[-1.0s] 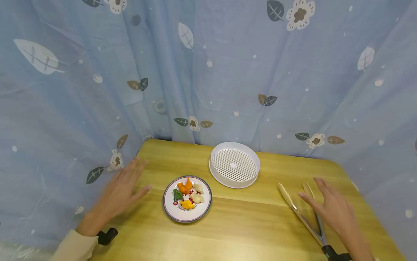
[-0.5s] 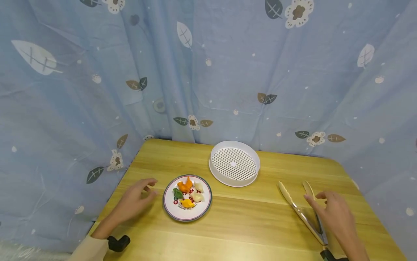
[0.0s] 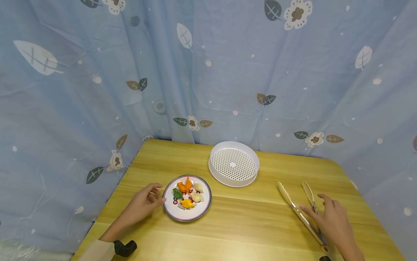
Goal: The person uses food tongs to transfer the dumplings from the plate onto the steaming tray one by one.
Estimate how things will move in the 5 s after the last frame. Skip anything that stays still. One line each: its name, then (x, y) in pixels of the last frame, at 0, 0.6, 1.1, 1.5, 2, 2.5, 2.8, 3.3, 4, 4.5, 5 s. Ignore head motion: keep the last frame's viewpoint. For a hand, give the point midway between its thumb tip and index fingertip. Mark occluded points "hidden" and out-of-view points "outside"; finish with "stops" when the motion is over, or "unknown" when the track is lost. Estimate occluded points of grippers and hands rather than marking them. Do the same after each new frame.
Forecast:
metal tongs with cream tips: (306, 213) (306, 213) (306, 212) (306, 212) (307, 209) (308, 204) (307, 201) (303, 199) (294, 198) (285, 196) (277, 195)
right hand: (310, 201) (310, 209) (308, 212) (305, 214) (308, 210) (306, 211) (305, 209) (301, 209) (291, 205) (283, 203) (275, 197)

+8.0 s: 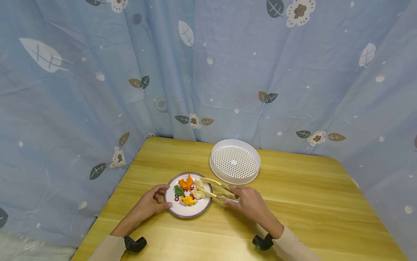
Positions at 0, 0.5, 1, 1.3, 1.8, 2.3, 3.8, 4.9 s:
metal tongs with cream tips: (225, 194) (225, 194) (226, 193) (227, 190) (232, 182) (238, 174) (250, 156) (251, 157)
white dumpling: (199, 184) (200, 184) (200, 181) (202, 177) (207, 169) (215, 160) (236, 149) (237, 150)
right hand: (223, 195) (223, 195) (224, 194) (226, 192) (232, 184) (238, 177) (251, 163) (252, 163)

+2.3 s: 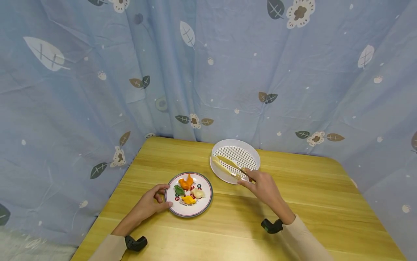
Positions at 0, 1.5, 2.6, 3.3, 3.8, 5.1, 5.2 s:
metal tongs with cream tips: (238, 173) (250, 156) (251, 157) (248, 164) (241, 176) (229, 200) (229, 200)
white dumpling: (216, 159) (237, 148) stops
right hand: (238, 176) (251, 163) (252, 163) (246, 171) (240, 178) (228, 201) (228, 202)

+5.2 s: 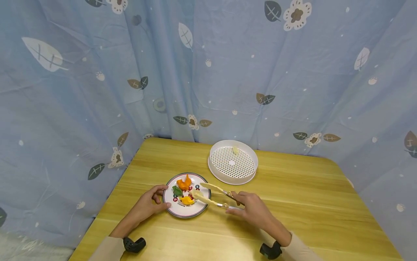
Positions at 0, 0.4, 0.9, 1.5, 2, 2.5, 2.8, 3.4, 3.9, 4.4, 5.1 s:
metal tongs with cream tips: (227, 200) (224, 201) (224, 201) (229, 194) (233, 186) (238, 175) (241, 171) (244, 163) (242, 160) stops
white dumpling: (197, 194) (197, 194) (197, 193) (201, 183) (207, 172) (216, 161) (220, 157) (227, 152) stops
right hand: (226, 202) (223, 204) (223, 204) (227, 197) (233, 188) (238, 177) (242, 173) (244, 166) (242, 162) stops

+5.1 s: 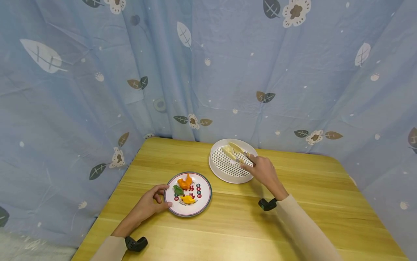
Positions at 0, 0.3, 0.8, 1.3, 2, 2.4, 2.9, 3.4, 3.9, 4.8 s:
metal tongs with cream tips: (242, 157) (241, 163) (236, 172) (230, 184) (224, 201) (221, 206) (218, 205) (218, 204) (222, 201) (231, 187)
yellow dumpling: (188, 199) (188, 199) (188, 199) (188, 199) (188, 199) (188, 199) (188, 199) (187, 196) (191, 192) (203, 172)
right hand: (243, 162) (240, 166) (234, 175) (228, 186) (222, 203) (218, 209) (216, 211) (216, 208) (220, 203) (231, 188)

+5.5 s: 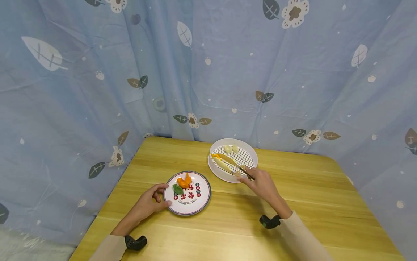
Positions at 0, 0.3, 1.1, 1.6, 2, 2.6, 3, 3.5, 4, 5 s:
metal tongs with cream tips: (238, 172) (240, 166) (239, 160) (238, 160) (239, 161) (227, 172) (218, 182) (213, 193) (209, 198) (203, 202)
yellow dumpling: (216, 156) (220, 153) stops
right hand: (238, 174) (240, 168) (238, 162) (239, 163) (238, 164) (225, 175) (216, 187) (210, 196) (206, 200) (201, 204)

